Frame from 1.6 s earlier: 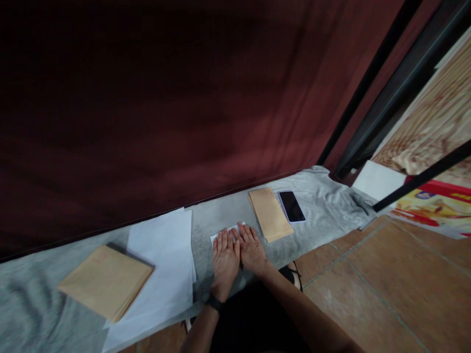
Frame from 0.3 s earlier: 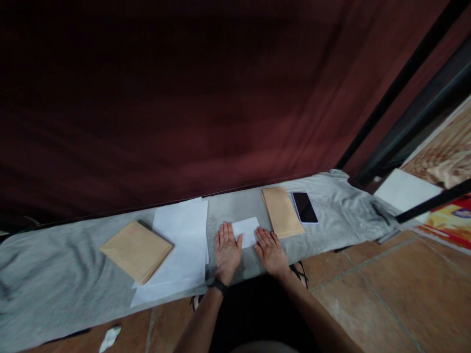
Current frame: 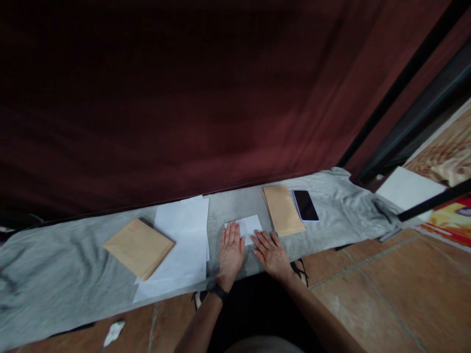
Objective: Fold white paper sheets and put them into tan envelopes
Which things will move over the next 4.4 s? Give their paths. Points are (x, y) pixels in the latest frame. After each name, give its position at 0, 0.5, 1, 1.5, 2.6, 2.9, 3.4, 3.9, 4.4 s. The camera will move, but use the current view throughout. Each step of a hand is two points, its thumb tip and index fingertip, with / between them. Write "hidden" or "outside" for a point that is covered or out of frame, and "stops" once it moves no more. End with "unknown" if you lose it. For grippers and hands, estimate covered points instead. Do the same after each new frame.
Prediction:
left hand: (244, 241)/(240, 226) (247, 258)/(238, 240) (244, 250)/(244, 236) (244, 240)/(241, 226) (238, 234)/(233, 222) (238, 225)/(237, 219) (235, 221)/(237, 220) (238, 252)/(246, 249) (248, 246)/(248, 231)
right hand: (255, 251)/(251, 238) (261, 251)/(260, 235) (250, 247)/(247, 234) (248, 235)/(246, 224) (251, 233)/(251, 219) (251, 233)/(251, 219) (257, 230)/(254, 217) (261, 249)/(255, 235) (256, 255)/(253, 241)

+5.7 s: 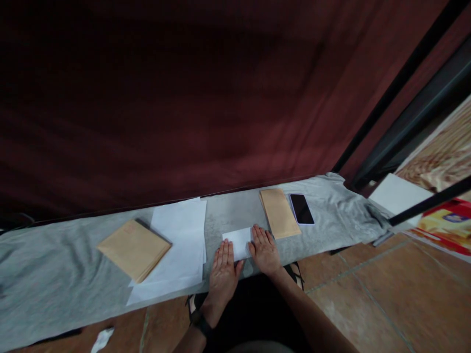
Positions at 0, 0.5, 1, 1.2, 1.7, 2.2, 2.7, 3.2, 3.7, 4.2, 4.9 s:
left hand: (239, 262)/(233, 244) (237, 263)/(231, 245) (252, 274)/(251, 255) (248, 275)/(249, 255) (241, 274)/(241, 255) (246, 250)/(241, 234) (241, 253)/(242, 235) (237, 251)/(229, 236) (234, 257)/(228, 241) (240, 271)/(234, 251) (240, 267)/(234, 248)
right hand: (251, 244)/(252, 228) (251, 265)/(247, 249) (258, 264)/(256, 247) (255, 266)/(254, 248) (257, 272)/(253, 253) (259, 270)/(254, 253) (245, 251)/(243, 237) (248, 248)/(251, 231) (248, 247)/(251, 230) (248, 251)/(248, 235) (259, 263)/(257, 246)

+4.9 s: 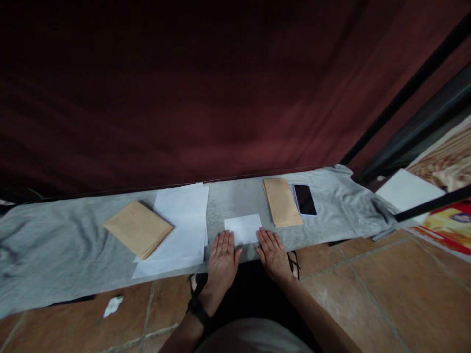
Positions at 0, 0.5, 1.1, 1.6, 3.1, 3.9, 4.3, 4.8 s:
left hand: (240, 251)/(234, 233) (244, 240)/(243, 224) (242, 237)/(241, 222) (239, 235)/(236, 219) (241, 242)/(236, 226) (231, 235)/(228, 223) (230, 233)/(226, 220) (224, 235)/(223, 222)
right hand: (259, 249)/(258, 233) (259, 249)/(257, 234) (248, 230)/(242, 220) (248, 218)/(242, 218) (253, 238)/(255, 223) (255, 239)/(258, 223) (254, 237)/(257, 222) (245, 240)/(243, 227)

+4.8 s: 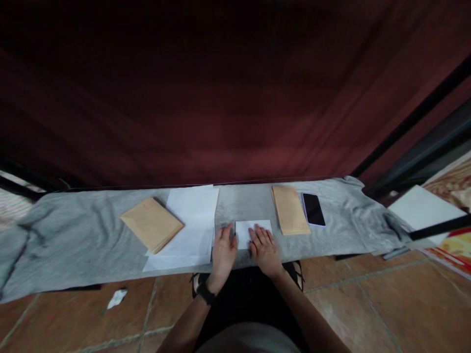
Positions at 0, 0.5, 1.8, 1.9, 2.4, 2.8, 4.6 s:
tan envelope: (152, 225) (150, 222) (139, 237) (152, 236) (215, 230) (235, 234) (247, 252)
left hand: (232, 237)/(231, 224) (167, 246)/(164, 237) (146, 238)/(142, 251) unknown
right hand: (251, 244)/(250, 230) (252, 245)/(250, 230) (252, 245)/(250, 231) (251, 243)/(250, 231) (244, 245)/(241, 245) (257, 241)/(251, 237) unknown

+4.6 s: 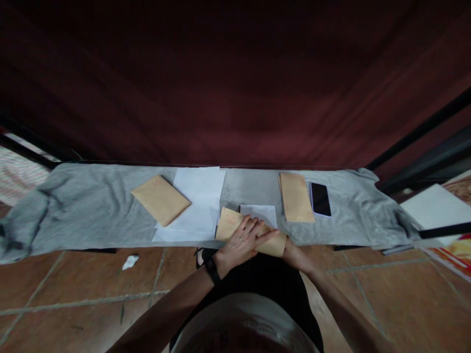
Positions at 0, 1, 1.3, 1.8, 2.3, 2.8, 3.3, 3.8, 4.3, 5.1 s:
folded white paper: (259, 216) (259, 216) (259, 216) (266, 213) (280, 210) (295, 213) (294, 216) (291, 216) (290, 217) hidden
tan envelope: (250, 232) (254, 234) (238, 223) (219, 221) (214, 219) (220, 219) (221, 217) (236, 219) (241, 220) (247, 218)
left hand: (257, 251)/(277, 229) (248, 239)/(270, 226) (237, 235)/(249, 212) (219, 231)/(224, 206) (213, 231)/(219, 205) (219, 231)/(226, 205) (221, 231)/(226, 203) (236, 234)/(243, 206) (240, 235)/(249, 208) (259, 238)/(273, 223)

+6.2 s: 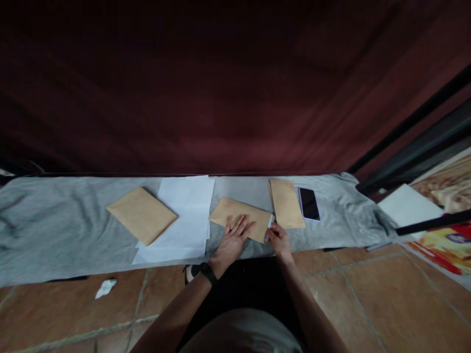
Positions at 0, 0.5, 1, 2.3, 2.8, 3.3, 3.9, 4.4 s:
left hand: (238, 238)/(256, 225) (246, 237)/(253, 222) (249, 239)/(254, 222) (255, 244)/(258, 225) (259, 239)/(261, 225) (264, 242)/(263, 226) (261, 241)/(266, 230) (261, 234)/(263, 223)
right hand: (267, 228)/(265, 229) (266, 229)/(265, 227) (266, 229)/(264, 229) (264, 231)/(262, 234) (266, 230)/(265, 230) (268, 234)/(265, 234) (268, 237)/(264, 233) (265, 239)/(262, 227)

